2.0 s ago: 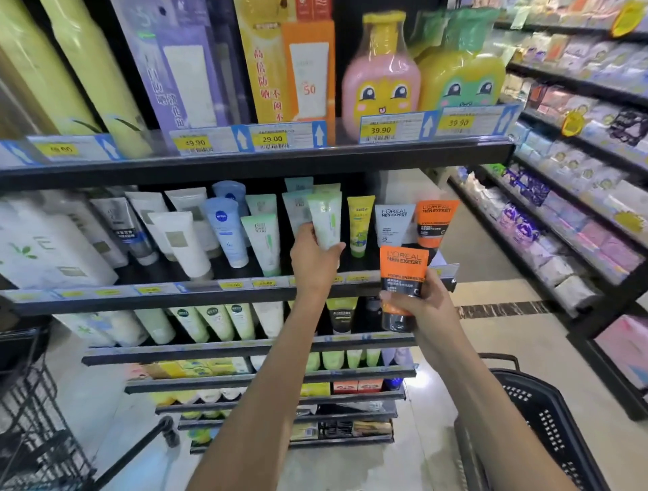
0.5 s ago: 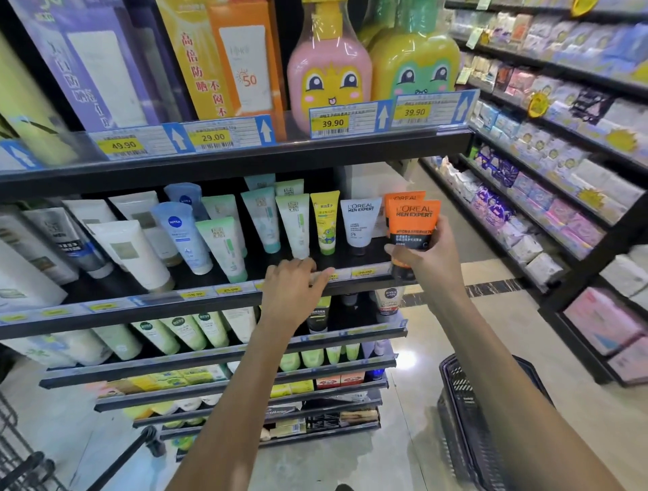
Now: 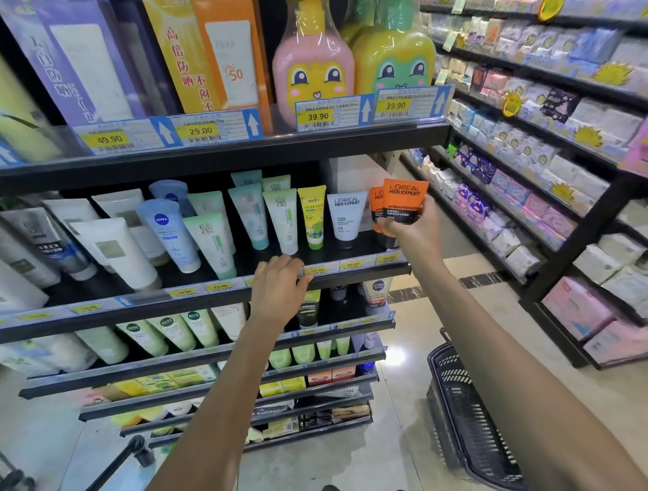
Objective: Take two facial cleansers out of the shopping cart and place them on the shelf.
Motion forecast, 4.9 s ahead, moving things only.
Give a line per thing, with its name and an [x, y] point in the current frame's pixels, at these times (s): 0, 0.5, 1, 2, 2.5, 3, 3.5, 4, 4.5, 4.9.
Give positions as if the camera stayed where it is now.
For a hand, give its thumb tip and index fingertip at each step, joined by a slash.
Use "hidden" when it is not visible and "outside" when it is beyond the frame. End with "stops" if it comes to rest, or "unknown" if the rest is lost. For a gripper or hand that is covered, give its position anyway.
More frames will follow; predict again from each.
orange L'Oreal cleanser tube: [402, 208] [395, 221] stops
left hand: [306, 275]/[297, 270] [306, 274]/[297, 269] [306, 276]/[297, 271] [211, 416]/[194, 394] outside outside outside outside outside outside
right hand: [379, 222]/[403, 197] [374, 236]/[397, 214] [377, 237]/[403, 215] [279, 395]/[283, 363] outside outside outside outside outside outside

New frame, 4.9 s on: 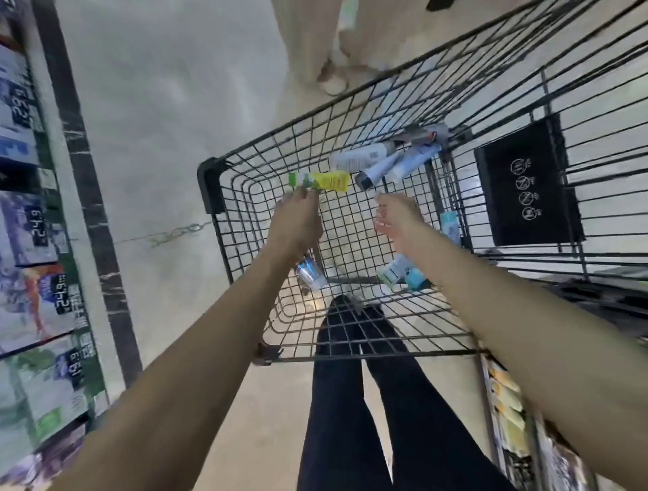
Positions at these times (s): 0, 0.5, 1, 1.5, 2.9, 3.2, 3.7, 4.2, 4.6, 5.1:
yellow cleanser tube: [322, 180] [334, 181] [340, 191] [353, 178] hidden hidden hidden hidden hidden hidden
pale blue L'Oreal cleanser tube: [378, 170] [377, 173] [379, 187] [459, 166] hidden hidden hidden hidden hidden hidden
left hand: [311, 216]/[312, 194] [311, 193]/[315, 174] [325, 207]/[326, 192] [373, 221]/[351, 194] unknown
right hand: [373, 197]/[375, 203] [366, 172]/[373, 175] [364, 197]/[369, 199] [421, 204]/[443, 175] unknown

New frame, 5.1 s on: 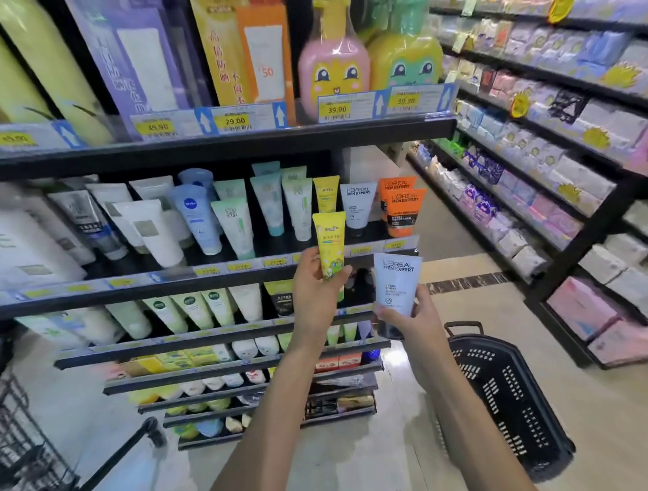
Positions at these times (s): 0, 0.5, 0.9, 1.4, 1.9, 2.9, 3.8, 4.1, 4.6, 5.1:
yellow cleanser tube: [330, 248] [326, 197] [329, 210] [330, 213] stops
pale blue L'Oreal cleanser tube: [395, 289] [403, 262] [406, 264] [402, 254] [388, 224] [364, 215] stops
left hand: [348, 266]/[332, 249] [343, 214]/[329, 205] [343, 232]/[327, 222] [342, 233]/[323, 223] [334, 246]/[311, 237] [316, 264]/[305, 251] [316, 263]/[305, 248] [317, 260]/[307, 248] [317, 260]/[307, 247] [290, 279]/[285, 260]
right hand: [372, 310]/[391, 283] [384, 284]/[397, 257] [386, 285]/[399, 261] [380, 275]/[399, 253] [361, 247]/[387, 225] [349, 232]/[373, 216] [348, 233]/[371, 225] [348, 233]/[372, 224] [351, 236]/[373, 223] [338, 271]/[346, 253]

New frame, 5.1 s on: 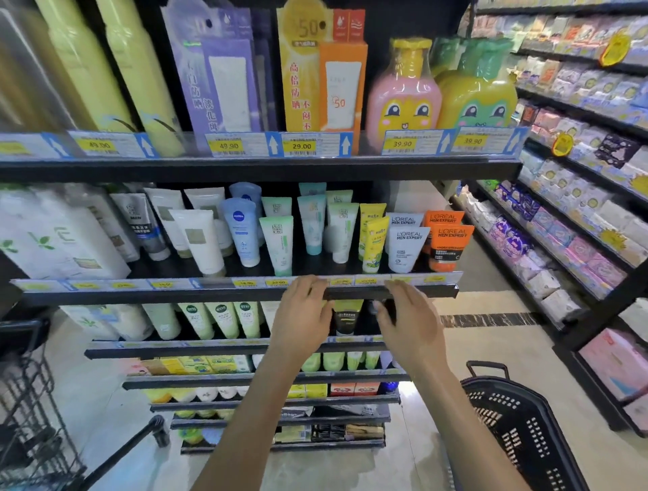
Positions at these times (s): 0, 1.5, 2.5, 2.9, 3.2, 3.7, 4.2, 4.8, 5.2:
left hand: [326, 303]/[322, 283] outside outside outside outside outside outside outside outside
right hand: [378, 301]/[386, 283] outside outside outside outside outside outside outside outside

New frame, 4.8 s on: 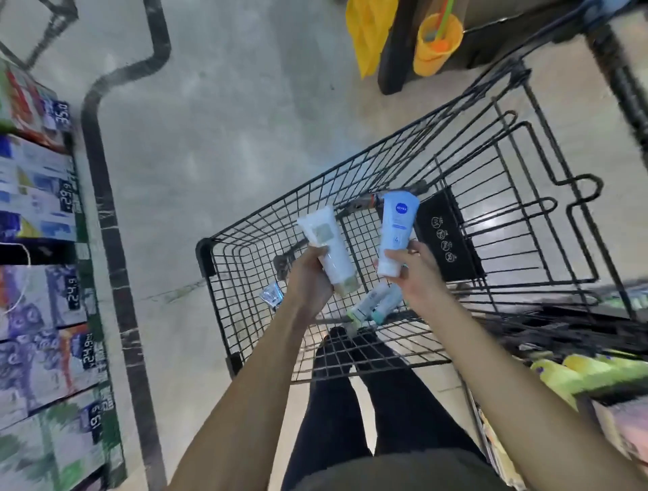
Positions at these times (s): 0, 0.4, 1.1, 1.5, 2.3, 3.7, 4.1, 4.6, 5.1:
white cleanser tube with square label: [329, 248] [373, 274] outside hidden hidden hidden hidden hidden hidden
blue Nivea cleanser tube: [396, 231] [481, 279] outside hidden hidden hidden hidden hidden hidden
left hand: [332, 252]/[334, 246] [386, 294]/[381, 262] outside outside unknown
right hand: [382, 258]/[394, 244] [450, 319]/[464, 282] outside unknown

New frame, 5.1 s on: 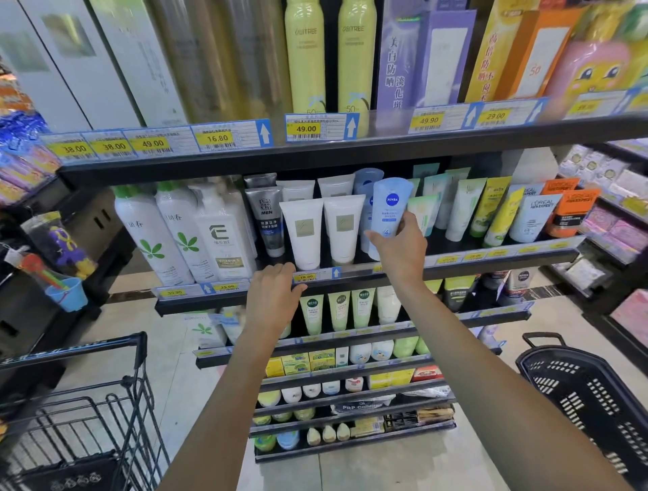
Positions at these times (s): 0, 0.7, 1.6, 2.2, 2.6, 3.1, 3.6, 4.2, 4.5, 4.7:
left hand: [302, 284]/[291, 280] [301, 287]/[291, 283] [301, 288]/[290, 282] [301, 288]/[291, 282] [291, 299]/[283, 278] [188, 481]/[159, 472] outside outside outside outside
right hand: [366, 230]/[390, 219] [363, 244]/[389, 235] [363, 242]/[388, 234] [364, 242]/[388, 234] [368, 273]/[377, 253] [245, 432]/[239, 393] outside outside outside outside

